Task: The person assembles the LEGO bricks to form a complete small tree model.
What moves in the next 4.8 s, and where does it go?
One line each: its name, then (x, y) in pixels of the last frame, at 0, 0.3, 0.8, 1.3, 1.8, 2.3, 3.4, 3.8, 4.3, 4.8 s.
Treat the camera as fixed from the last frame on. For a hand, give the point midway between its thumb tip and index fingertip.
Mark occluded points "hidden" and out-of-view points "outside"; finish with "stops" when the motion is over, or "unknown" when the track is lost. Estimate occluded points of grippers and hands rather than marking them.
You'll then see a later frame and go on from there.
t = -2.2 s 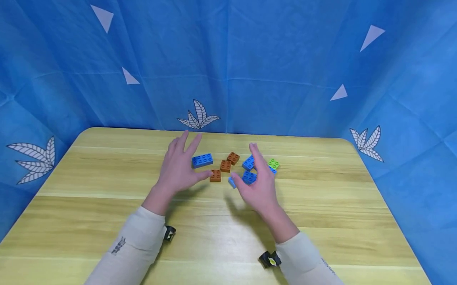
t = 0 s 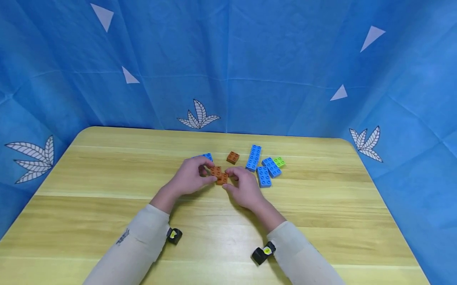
brown square brick: (216, 171) (219, 174) (221, 175) (222, 174) (222, 175) (222, 175) (226, 176) stops
left hand: (217, 173) (220, 175) (223, 176) (225, 175) (226, 176) (225, 176) (230, 156) (235, 156) (234, 158) (229, 162)

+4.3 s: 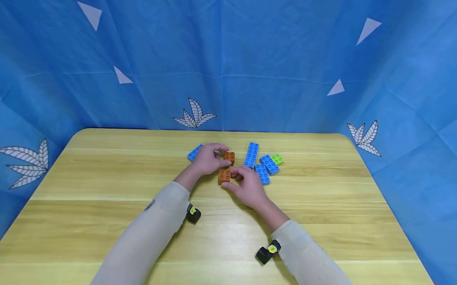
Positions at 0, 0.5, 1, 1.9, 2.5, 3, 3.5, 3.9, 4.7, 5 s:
brown square brick: (229, 158) (224, 160) (222, 169) stops
long blue brick: (196, 152) (196, 152) (196, 152) (196, 152) (196, 152) (197, 152) (198, 153) (198, 154) (206, 166) (208, 168)
left hand: (231, 156) (226, 160) (224, 169) (226, 172) (221, 166) (202, 151) (202, 153) (202, 154) (209, 166) (212, 166)

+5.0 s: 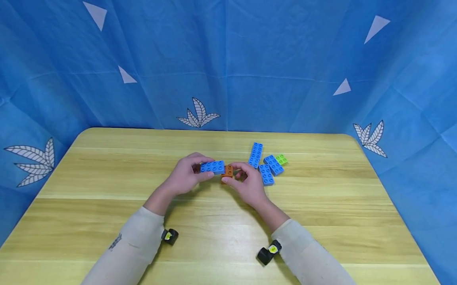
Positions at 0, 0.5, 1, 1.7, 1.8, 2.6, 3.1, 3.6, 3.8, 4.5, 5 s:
long blue brick: (266, 175) (266, 175) (266, 175) (266, 175) (266, 175) (266, 175) (267, 175) (255, 172) (247, 170) (240, 167) (240, 167)
left hand: (216, 166) (219, 167) (220, 167) (227, 168) (227, 168) (227, 167) (226, 168) (227, 168) (226, 168) (231, 165) (233, 166)
right hand: (228, 172) (228, 173) (228, 172) (228, 173) (230, 174) (266, 179) (268, 179) (259, 176) (253, 173) (245, 168) (244, 168)

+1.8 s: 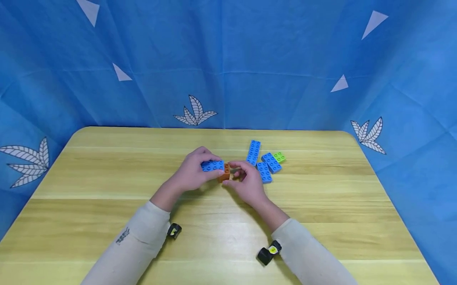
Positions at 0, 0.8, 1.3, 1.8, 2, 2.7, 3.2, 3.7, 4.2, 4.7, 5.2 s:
long blue brick: (264, 172) (264, 172) (265, 173) (252, 170) (245, 168) (238, 165) stops
right hand: (227, 173) (264, 177) (266, 177) (256, 174) (251, 171) (243, 166) (242, 166) (241, 166) (253, 168) (256, 159) (253, 151)

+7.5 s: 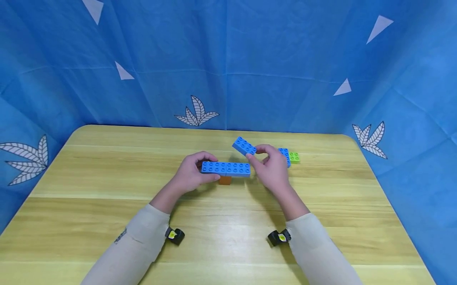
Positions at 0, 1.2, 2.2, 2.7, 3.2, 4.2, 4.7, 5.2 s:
long blue brick: (244, 146) (222, 164) stops
right hand: (251, 152) (231, 164) (231, 164) (230, 164) (230, 164) (233, 166) (259, 168) (277, 165)

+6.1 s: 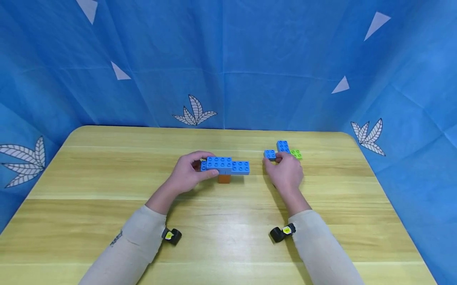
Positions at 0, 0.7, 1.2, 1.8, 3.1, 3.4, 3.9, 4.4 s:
small blue square brick: (270, 154) (254, 157) (244, 162) (239, 163) stops
right hand: (270, 157) (257, 160) (247, 163) (240, 163) (271, 165) (285, 161) (285, 155) (285, 153)

